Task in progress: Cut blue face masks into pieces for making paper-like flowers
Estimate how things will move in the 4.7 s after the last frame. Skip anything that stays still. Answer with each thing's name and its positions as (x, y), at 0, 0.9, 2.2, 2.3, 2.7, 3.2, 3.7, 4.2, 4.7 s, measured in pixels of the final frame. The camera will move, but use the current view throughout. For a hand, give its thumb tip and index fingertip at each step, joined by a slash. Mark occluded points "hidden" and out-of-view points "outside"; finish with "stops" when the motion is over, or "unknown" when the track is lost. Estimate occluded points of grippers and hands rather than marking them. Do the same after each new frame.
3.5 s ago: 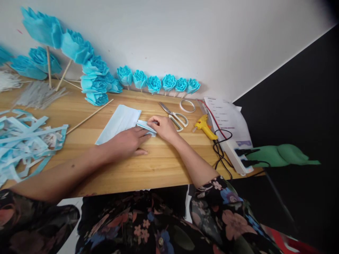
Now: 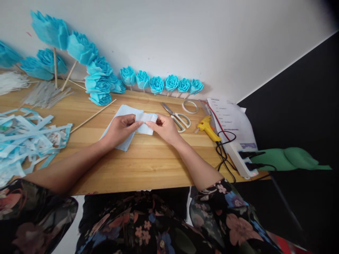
small folded blue mask piece: (146, 123) (143, 120) (145, 125) (146, 125) (144, 121) (144, 129) (141, 129) (142, 125) (142, 122)
right hand: (146, 122)/(149, 125) (149, 119)/(153, 124) (147, 122)/(147, 123) (148, 120)/(148, 121) (151, 118)/(149, 116) (148, 119)/(145, 124) (143, 125)/(145, 129) (146, 124)/(147, 123) (151, 119)/(143, 117)

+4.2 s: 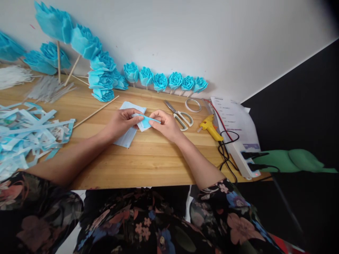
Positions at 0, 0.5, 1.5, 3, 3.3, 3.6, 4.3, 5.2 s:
left hand: (146, 118)/(144, 120) (144, 118)/(142, 119) (144, 116)/(140, 120) (149, 118)/(145, 126) (148, 120)/(145, 124) (147, 121)/(146, 120) (146, 123)/(146, 127) (147, 118)/(143, 119)
right hand: (148, 121)/(149, 120) (155, 116)/(146, 114) (151, 115)/(152, 121) (150, 118)/(145, 117) (150, 119)/(141, 118) (147, 121)/(143, 116) (153, 121)/(148, 122) (145, 123)/(144, 119)

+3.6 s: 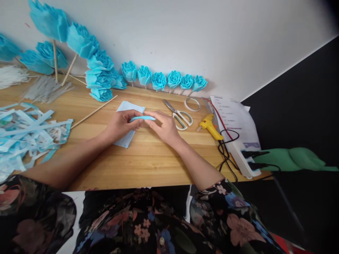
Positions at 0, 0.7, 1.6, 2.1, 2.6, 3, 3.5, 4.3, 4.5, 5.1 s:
small folded blue mask piece: (143, 119) (146, 123) (146, 120) (144, 116) (145, 116) (143, 121) (147, 116) (141, 108) (140, 109) (144, 117)
left hand: (145, 120)/(144, 120) (145, 123)/(144, 126) (146, 118)/(141, 118) (147, 119)/(140, 116) (147, 121)/(144, 117) (145, 125)/(139, 125) (146, 121)/(143, 119) (125, 97)/(141, 115) (130, 100)/(140, 109) (144, 117)/(146, 110)
right hand: (146, 121)/(141, 116) (151, 120)/(147, 122) (144, 122)/(142, 118) (147, 118)/(143, 110) (147, 117)/(147, 119) (145, 120)/(147, 125) (151, 113)/(147, 118) (152, 113)/(151, 116) (152, 114)/(150, 116) (150, 117)/(145, 110)

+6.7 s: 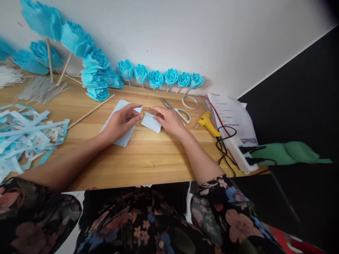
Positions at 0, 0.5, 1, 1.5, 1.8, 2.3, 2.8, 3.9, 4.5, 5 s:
pleated blue and white mask sheet: (122, 124) (122, 124) (122, 124) (122, 124) (122, 124) (122, 124) (122, 124) (114, 116) (120, 110) (136, 112)
left hand: (142, 118)/(143, 107) (134, 110)/(136, 105) (126, 108)/(129, 107) (132, 117)/(129, 118) (133, 117)/(129, 118) (134, 116)/(131, 117) (135, 115)/(132, 115) (125, 105)/(124, 109) (129, 105)/(128, 109) (126, 98)/(133, 96)
right hand: (156, 117)/(147, 108) (154, 114)/(146, 108) (151, 120)/(149, 120) (148, 117)/(149, 120) (148, 117)/(148, 118) (149, 117)/(148, 117) (149, 117)/(147, 117) (159, 108)/(153, 107) (126, 111)/(122, 104) (144, 105)/(143, 106)

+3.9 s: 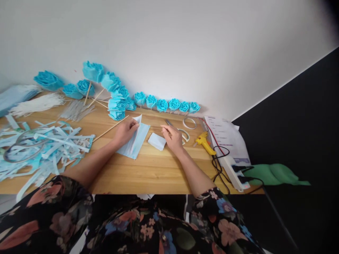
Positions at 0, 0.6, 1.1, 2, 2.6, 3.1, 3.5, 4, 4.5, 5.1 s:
pleated blue and white mask sheet: (132, 135) (137, 133) (148, 135) (147, 139) (146, 141) (151, 130) (154, 126) (150, 123) (147, 127) (153, 128)
left hand: (138, 125)/(136, 128) (142, 127)/(140, 129) (141, 122)/(145, 118) (146, 127)/(143, 134) (144, 127)/(143, 130) unknown
right hand: (164, 129)/(160, 127) (140, 131)/(136, 125) (154, 128)/(152, 127) (156, 131)/(155, 137) (161, 128)/(159, 136) (159, 129)/(161, 138) (166, 125)/(165, 133) (159, 128)/(158, 134) (157, 132)/(153, 125) (161, 132)/(156, 131)

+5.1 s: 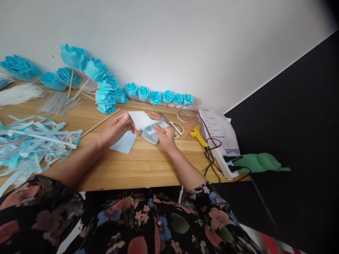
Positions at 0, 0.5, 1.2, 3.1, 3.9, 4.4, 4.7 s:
pleated blue and white mask sheet: (145, 121) (143, 132) (139, 134) (140, 127) (138, 123) (142, 125) (142, 123)
right hand: (153, 125)/(149, 124) (150, 125)/(150, 131) (150, 126)/(149, 129) (150, 125)/(150, 130) (150, 125)/(150, 131) (152, 124)/(150, 125) (153, 123)/(153, 128)

